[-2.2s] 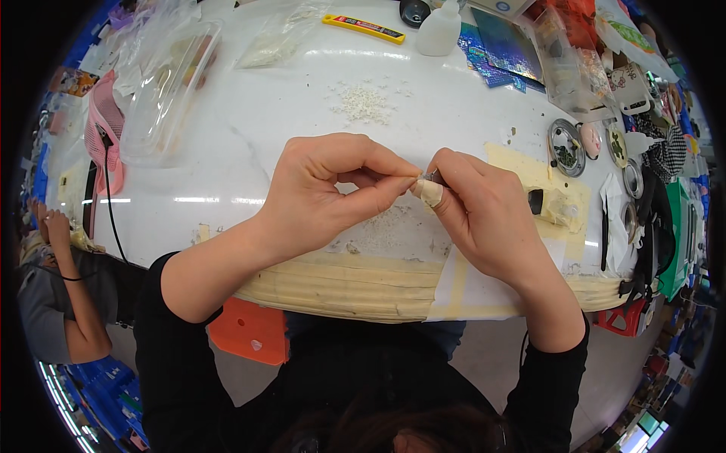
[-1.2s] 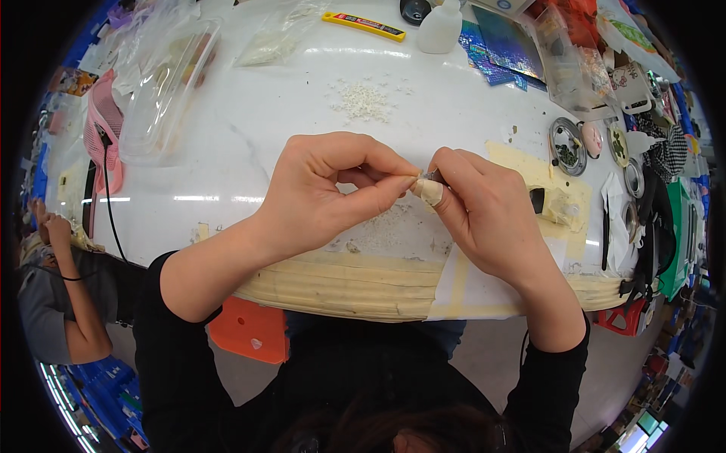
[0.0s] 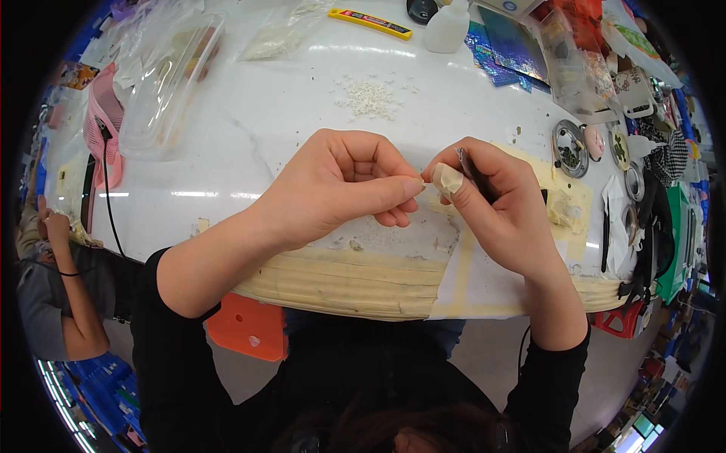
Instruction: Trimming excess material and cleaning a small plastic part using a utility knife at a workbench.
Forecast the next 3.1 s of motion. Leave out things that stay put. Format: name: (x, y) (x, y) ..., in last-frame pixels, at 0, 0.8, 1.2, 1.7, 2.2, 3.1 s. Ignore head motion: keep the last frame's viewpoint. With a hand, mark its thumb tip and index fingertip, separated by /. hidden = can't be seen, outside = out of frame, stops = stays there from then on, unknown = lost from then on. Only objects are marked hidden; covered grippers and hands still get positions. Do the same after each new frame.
metal utility knife blade: (473, 172) (483, 184) (448, 173) (446, 175) (450, 173) (478, 180)
left hand: (415, 185)/(407, 190) (416, 178)/(413, 183) (409, 179)/(419, 174) unknown

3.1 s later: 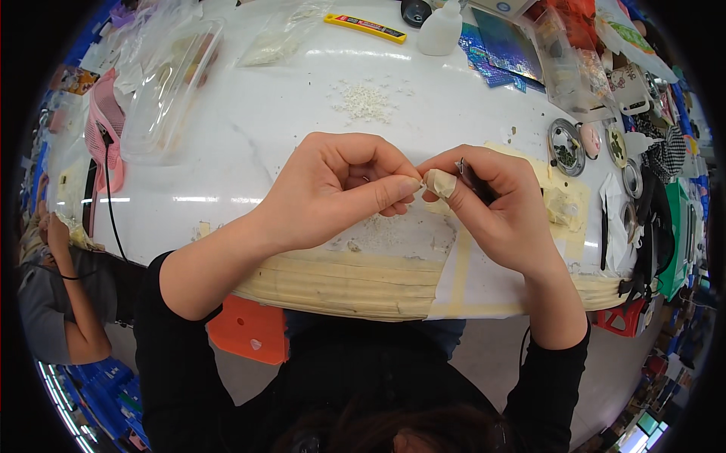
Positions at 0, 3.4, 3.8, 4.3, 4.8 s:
metal utility knife blade: (473, 180) (492, 151) (511, 175) (474, 188) (477, 197)
tiny white plastic part: (423, 183) (443, 124) (458, 136) (429, 144) (411, 148)
right hand: (438, 183)/(425, 179) (466, 147)/(461, 131) (466, 153)/(472, 140) (447, 168)/(443, 139) (456, 197)/(419, 148)

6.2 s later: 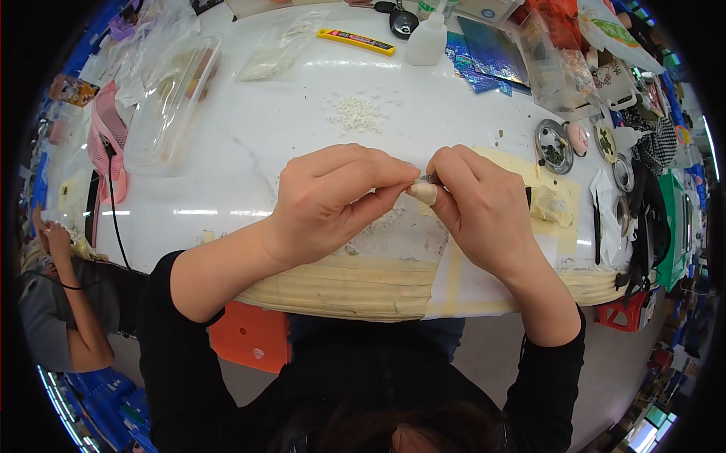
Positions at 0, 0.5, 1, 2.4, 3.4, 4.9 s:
metal utility knife blade: (431, 179) (431, 180) (431, 183) (450, 164) (458, 159) (466, 192)
tiny white plastic part: hidden hidden hidden (361, 110) (409, 146) (416, 169)
left hand: (392, 179)/(413, 169) (391, 178)/(413, 171) (390, 178)/(409, 170) (353, 117)/(353, 112) (404, 153)/(400, 168) (397, 180)/(406, 168)
right hand: (419, 187)/(443, 183) (423, 186)/(440, 182) (426, 187)/(441, 184) (424, 171)/(453, 169) (433, 173)/(444, 164) (439, 181)/(432, 166)

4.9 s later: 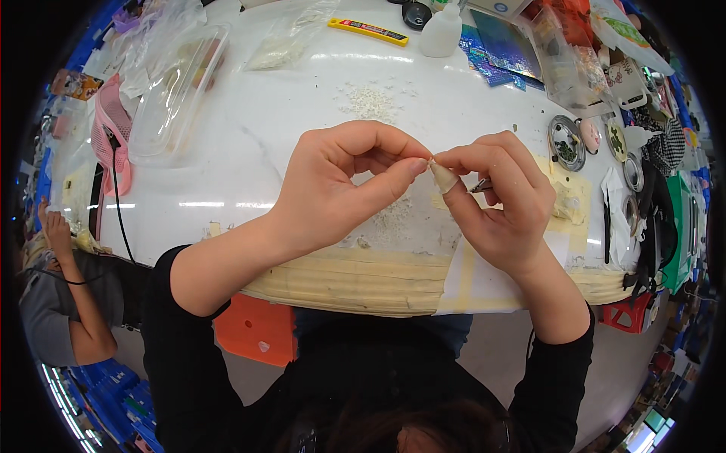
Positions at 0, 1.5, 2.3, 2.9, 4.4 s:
metal utility knife blade: (482, 186) (446, 170) stops
left hand: (412, 172)/(421, 160) (401, 166)/(420, 161) (414, 164)/(415, 170) stops
right hand: (455, 174)/(448, 158) (442, 173)/(457, 172) (437, 175)/(461, 170) (432, 179)/(455, 172) (442, 180)/(452, 171)

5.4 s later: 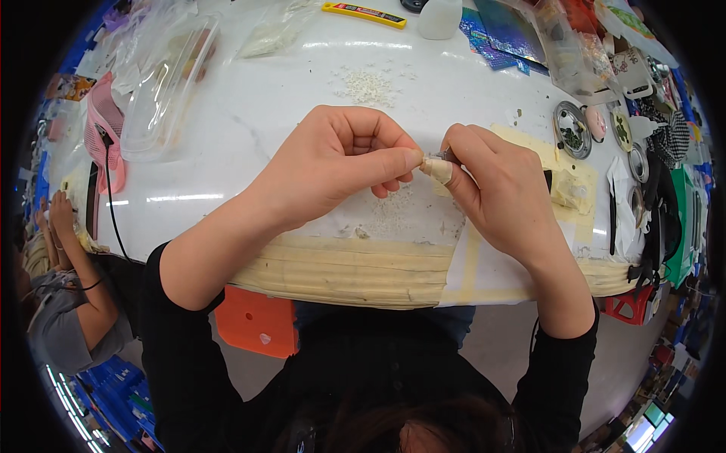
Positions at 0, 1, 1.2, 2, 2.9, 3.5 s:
metal utility knife blade: (448, 155) (439, 166) (440, 166) (461, 195) (479, 183) (493, 162)
tiny white plastic part: (424, 159) (419, 171) (420, 171) (407, 141) (420, 136) (431, 150)
left hand: (418, 157)/(412, 166) (398, 172)/(404, 171) (396, 172)/(403, 170) (410, 147)/(405, 158) (407, 132)/(412, 140) (414, 144)/(428, 152)
right hand: (438, 166)/(456, 159) (440, 177)/(448, 166) (442, 178)/(448, 167) (456, 169)/(423, 144) (459, 162)/(436, 135) (466, 162)/(444, 143)

